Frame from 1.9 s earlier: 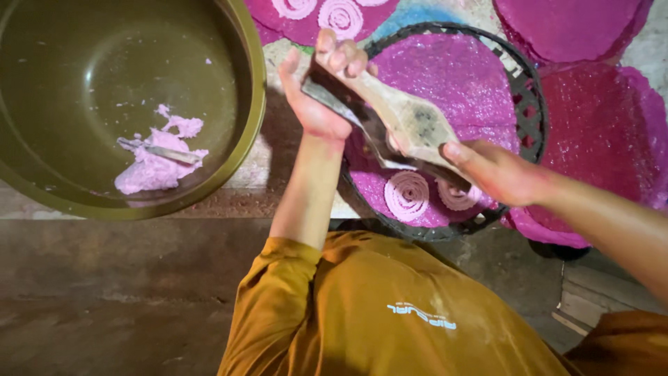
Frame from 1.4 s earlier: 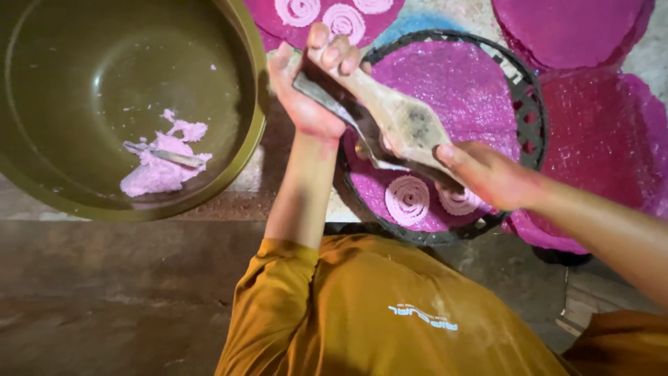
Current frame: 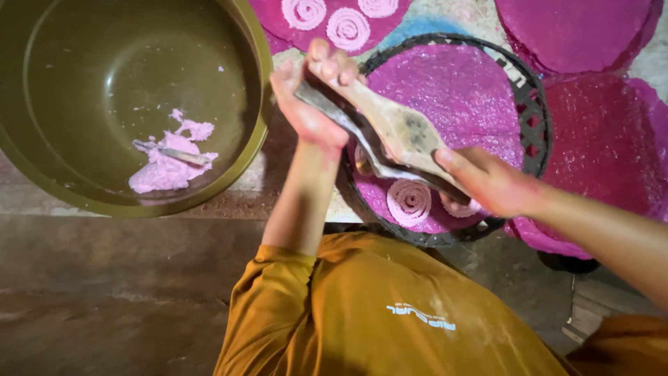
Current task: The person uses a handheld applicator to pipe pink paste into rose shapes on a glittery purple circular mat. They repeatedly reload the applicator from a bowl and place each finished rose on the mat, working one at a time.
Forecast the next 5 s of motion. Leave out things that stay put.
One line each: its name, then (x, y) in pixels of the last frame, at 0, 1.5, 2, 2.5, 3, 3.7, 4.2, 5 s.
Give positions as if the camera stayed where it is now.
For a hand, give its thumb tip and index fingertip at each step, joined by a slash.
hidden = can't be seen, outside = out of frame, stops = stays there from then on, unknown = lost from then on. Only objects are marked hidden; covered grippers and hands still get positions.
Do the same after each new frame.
wooden dough press with brass nozzle: (395, 134) (509, 110) (540, 164) (553, 175) (500, 149) (399, 141) (392, 142) (415, 129)
black basket tray with purple mat: (444, 136) (444, 136) (444, 136) (432, 156) (408, 147) (440, 134) stops
left hand: (288, 61)/(317, 63) (340, 138)/(341, 116) (336, 171)/(344, 150) (329, 135)/(319, 110) (336, 188)/(313, 169) (303, 78)/(329, 93) (292, 76)/(320, 93) (320, 60)/(344, 75)
right hand: (448, 153)/(448, 193) (533, 162)/(483, 146) (557, 224)/(503, 192) (570, 229)/(512, 200) (532, 191)/(477, 182) (439, 154)/(436, 165) (435, 156)/(428, 161) (462, 139)/(460, 162)

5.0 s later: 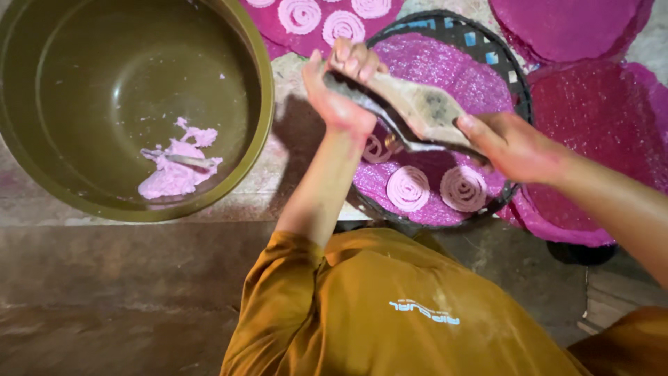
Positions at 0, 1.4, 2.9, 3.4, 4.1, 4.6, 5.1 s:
wooden dough press with brass nozzle: (412, 113) (467, 95) (407, 124) (405, 108) (438, 83) (505, 113) (508, 153)
small squiggle of pink paste: hidden (409, 80) (430, 89) stops
left hand: (312, 50)/(337, 63) (393, 88)/(400, 59) (318, 54)/(331, 79) (321, 23)/(330, 50) (376, 129)/(357, 77) (402, 164)/(416, 114) (489, 243)/(564, 219)
right hand: (460, 119)/(461, 145) (508, 123)/(474, 141) (452, 128)/(455, 154) (449, 113)/(452, 143) (490, 114)/(481, 151) (528, 134)/(481, 180) (493, 188)/(452, 236)

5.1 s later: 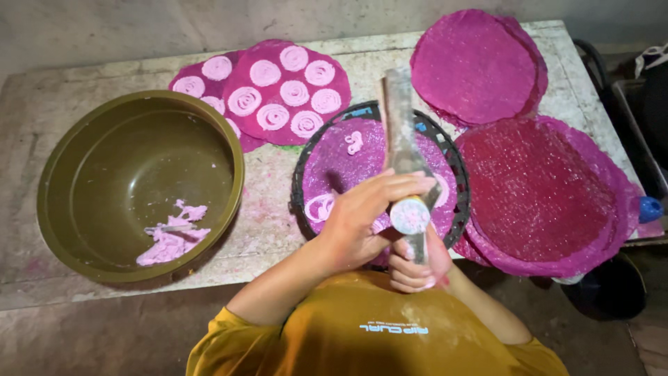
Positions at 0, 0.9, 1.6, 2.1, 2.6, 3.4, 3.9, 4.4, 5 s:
wooden dough press with brass nozzle: (407, 167) (375, 187) (352, 185) (338, 184) (322, 185) (336, 177) (314, 174) (303, 170) (374, 175)
left hand: (396, 226)/(416, 188) (402, 251)/(413, 215) (395, 241)/(415, 212) (397, 236)/(416, 210) (390, 225)/(410, 197) (379, 221)/(391, 201) (353, 209)/(377, 183) (351, 202)/(369, 175) (372, 235)/(371, 225)
right hand: (426, 206)/(396, 243) (422, 262)/(440, 260) (458, 263)/(440, 251) (450, 269)/(439, 248) (443, 266)/(429, 234) (457, 205)/(455, 200) (417, 232)/(392, 217) (403, 237)/(375, 219) (399, 231)/(400, 181)

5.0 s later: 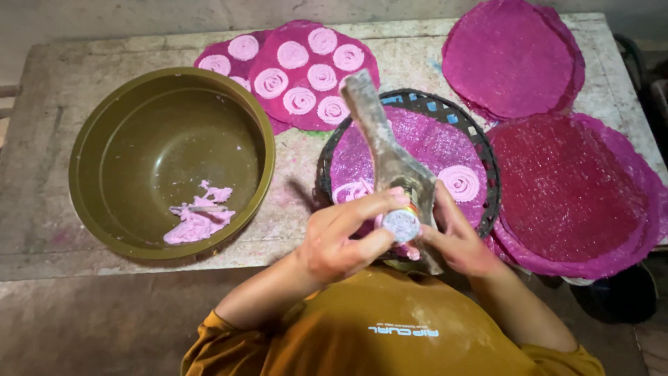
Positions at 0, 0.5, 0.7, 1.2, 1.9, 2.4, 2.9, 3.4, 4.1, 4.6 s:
wooden dough press with brass nozzle: (397, 172) (417, 171) (420, 170) (422, 169) (419, 170) (381, 279) (368, 258) (351, 208) (351, 210) (193, 192)
left hand: (396, 234)/(398, 224) (385, 237)/(388, 228) (387, 234)/(381, 224) (383, 234)/(381, 227) (398, 238)/(371, 194) (380, 271)/(398, 251) (301, 251)/(309, 241) (336, 246)/(344, 236) (332, 243)/(337, 239) (227, 233)/(227, 211)
right hand: (417, 231)/(419, 179) (420, 228)/(435, 178) (421, 227)/(440, 176) (420, 227)/(442, 176) (415, 223)/(440, 172) (425, 301)/(420, 241) (450, 279)/(448, 257) (406, 176)/(410, 152) (413, 194)/(412, 196) (455, 161)/(465, 147)

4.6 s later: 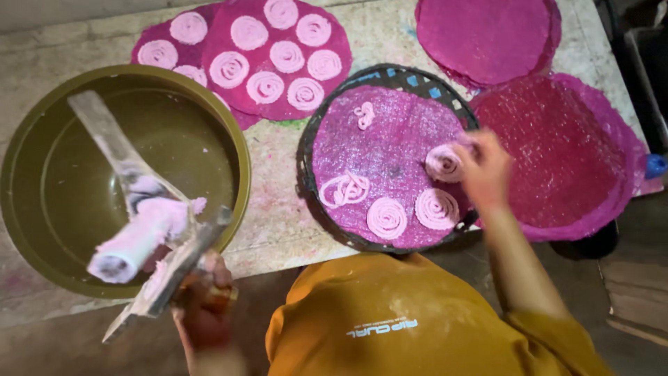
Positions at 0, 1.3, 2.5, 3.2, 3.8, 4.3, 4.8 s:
wooden dough press with brass nozzle: (157, 235) (173, 263) (108, 295) (128, 293) (94, 288) (151, 261) (138, 253)
thin metal spatula: (159, 272) (159, 272) (159, 272) (175, 259) (157, 318) (161, 256) (88, 345)
left hand: (210, 278)/(204, 246) (209, 280)/(198, 273) (74, 306)/(61, 269) (74, 306)/(70, 265) (92, 285)/(42, 270) (179, 254)/(116, 234) (158, 242)/(134, 215)
right hand: (454, 147)/(464, 131) (393, 170)/(387, 129) (322, 185)/(300, 171) (247, 214)/(242, 212) (260, 259)/(222, 264) (270, 187)/(250, 183) (258, 222)/(234, 214)

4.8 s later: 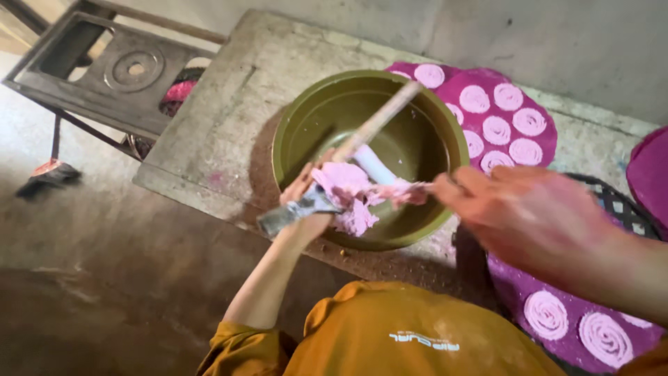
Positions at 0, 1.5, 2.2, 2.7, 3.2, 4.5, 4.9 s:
wooden dough press with brass nozzle: (332, 183) (300, 166) (314, 147) (324, 141) (423, 189) (654, 312) (596, 279)
thin metal spatula: (412, 190) (393, 175) (379, 162) (380, 162) hidden (464, 204) (464, 204)
left hand: (351, 183)/(345, 158) (324, 163)/(325, 154) (334, 150)/(320, 125) (310, 137)/(300, 103) (400, 235)/(412, 217) (581, 238)/(619, 214) (524, 210)/(539, 208)
right hand: (462, 202)/(437, 190) (449, 193)/(423, 168) (393, 184)/(386, 163) (403, 180)/(387, 167) (438, 202)/(421, 165) outside/(635, 358) (648, 318)/(611, 338)

